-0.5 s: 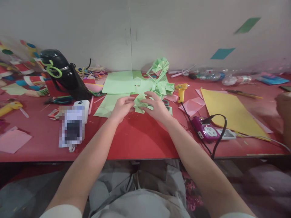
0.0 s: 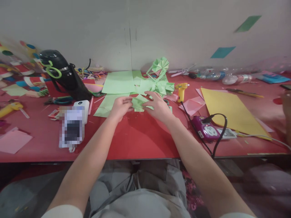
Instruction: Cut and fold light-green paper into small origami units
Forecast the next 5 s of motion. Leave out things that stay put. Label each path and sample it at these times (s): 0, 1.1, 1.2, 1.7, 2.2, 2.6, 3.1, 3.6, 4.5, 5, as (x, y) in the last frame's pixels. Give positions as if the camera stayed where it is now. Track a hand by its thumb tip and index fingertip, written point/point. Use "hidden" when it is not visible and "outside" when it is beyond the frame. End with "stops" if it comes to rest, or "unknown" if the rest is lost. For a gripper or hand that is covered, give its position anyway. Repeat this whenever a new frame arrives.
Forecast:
creased light-green origami paper: (139, 104) (143, 108) (143, 108) (146, 108) (140, 107) (138, 109) (141, 106) (144, 106) stops
left hand: (133, 104)/(134, 99) (142, 110)/(146, 103) (142, 110)/(147, 104) (141, 111)/(148, 105) (134, 107)/(140, 101) (133, 107)/(137, 101) (137, 107)/(139, 101) (140, 105)/(139, 101) (140, 108)/(141, 100) (141, 109)/(141, 100)
right hand: (144, 107)/(140, 106) (150, 105)/(144, 104) (150, 106)/(145, 106) (151, 105)/(145, 103) (144, 109)/(140, 99) (141, 113)/(138, 103) (139, 108)/(141, 106) (139, 109)/(143, 107) (140, 106)/(146, 106) (140, 106)/(143, 105)

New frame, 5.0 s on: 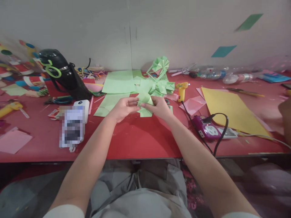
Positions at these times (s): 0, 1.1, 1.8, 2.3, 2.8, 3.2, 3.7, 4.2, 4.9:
creased light-green origami paper: (145, 105) (146, 105) (145, 103) (143, 101) (141, 98) (141, 98) (143, 97) (141, 97) (140, 103)
left hand: (142, 108)/(141, 100) (143, 111)/(143, 100) (142, 109)/(143, 101) (142, 106)/(139, 99) (140, 102)/(135, 98) (140, 102)/(136, 98) (140, 102)/(138, 103) (135, 101)/(138, 100) (139, 103)/(138, 98)
right hand: (141, 106)/(144, 105) (142, 105)/(143, 103) (142, 106)/(142, 106) (142, 105)/(144, 107) (144, 101)/(147, 105) (145, 100)/(150, 105) (147, 96)/(144, 101) (144, 99)/(144, 105) (141, 104)/(141, 104)

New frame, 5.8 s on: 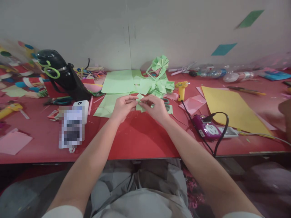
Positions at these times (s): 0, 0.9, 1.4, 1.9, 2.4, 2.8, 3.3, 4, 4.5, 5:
creased light-green origami paper: (140, 104) (144, 94) (143, 94) (141, 94) (141, 98) (137, 96) (142, 102) (141, 103) (138, 103) (136, 101)
left hand: (139, 101)/(138, 99) (137, 97)/(137, 94) (138, 98)/(136, 96) (137, 99)/(136, 93) (140, 104)/(135, 95) (140, 104)/(137, 97) (139, 97)/(141, 99) (138, 98)/(139, 99) (135, 94)/(136, 96) (133, 93)/(133, 94)
right hand: (140, 103)/(140, 103) (143, 96)/(142, 99) (144, 95)/(143, 98) (141, 103)/(145, 89) (147, 101)/(146, 93) (144, 97)/(145, 97) (144, 97)/(152, 93) (142, 100)/(140, 99) (145, 103)/(138, 103) (142, 100)/(144, 99)

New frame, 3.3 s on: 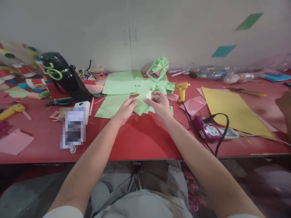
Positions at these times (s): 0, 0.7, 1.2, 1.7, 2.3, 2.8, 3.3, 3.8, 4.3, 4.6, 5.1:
creased light-green origami paper: (142, 103) (141, 104) (138, 104) (137, 102) (139, 105) (142, 105) (143, 107) (142, 108) (142, 108) (141, 105) (141, 94)
left hand: (140, 99)/(142, 100) (138, 99)/(140, 100) (136, 95)/(137, 97) (133, 94)/(134, 95) (137, 100)/(135, 101) (141, 105)/(141, 98) (143, 103)/(141, 105) (142, 105)/(140, 106) (142, 103)/(141, 102) (138, 100)/(137, 99) (134, 94)/(132, 94)
right hand: (145, 98)/(153, 95) (143, 102)/(141, 101) (146, 104)/(139, 104) (143, 101)/(145, 100) (144, 99)/(146, 101) (144, 101)/(144, 103) (143, 103)/(144, 105) (144, 104)/(143, 105) (144, 105)/(142, 105) (141, 104)/(138, 103) (148, 94)/(148, 89)

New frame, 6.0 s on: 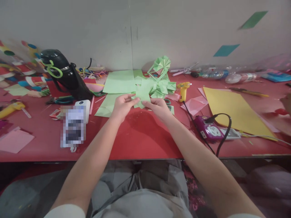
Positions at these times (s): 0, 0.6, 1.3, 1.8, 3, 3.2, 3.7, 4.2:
creased light-green origami paper: (142, 96) (141, 102) (140, 105) (139, 107) (139, 112) (140, 109) (139, 103) (139, 105)
left hand: (141, 99)/(137, 96) (142, 104)/(137, 101) (141, 108)/(141, 103) (144, 109)/(142, 104) (142, 104)/(138, 106) (141, 101)/(138, 102) (140, 102)/(139, 97) (141, 101)/(139, 103)

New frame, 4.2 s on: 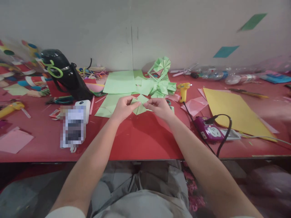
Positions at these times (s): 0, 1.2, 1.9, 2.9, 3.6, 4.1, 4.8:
creased light-green origami paper: (140, 105) (140, 106) (141, 108) (142, 117) (142, 118) (141, 118) (142, 108)
left hand: (142, 102)/(139, 103) (139, 103)/(138, 99) (140, 105)/(139, 103) (137, 113)/(137, 115) (140, 113)/(135, 119) (138, 114)/(138, 113) (141, 108)/(139, 109)
right hand: (142, 104)/(147, 108) (143, 104)/(141, 102) (143, 104)/(146, 104) (147, 112)/(144, 115) (147, 117)/(145, 120) (142, 114)/(145, 115) (144, 108)/(145, 112)

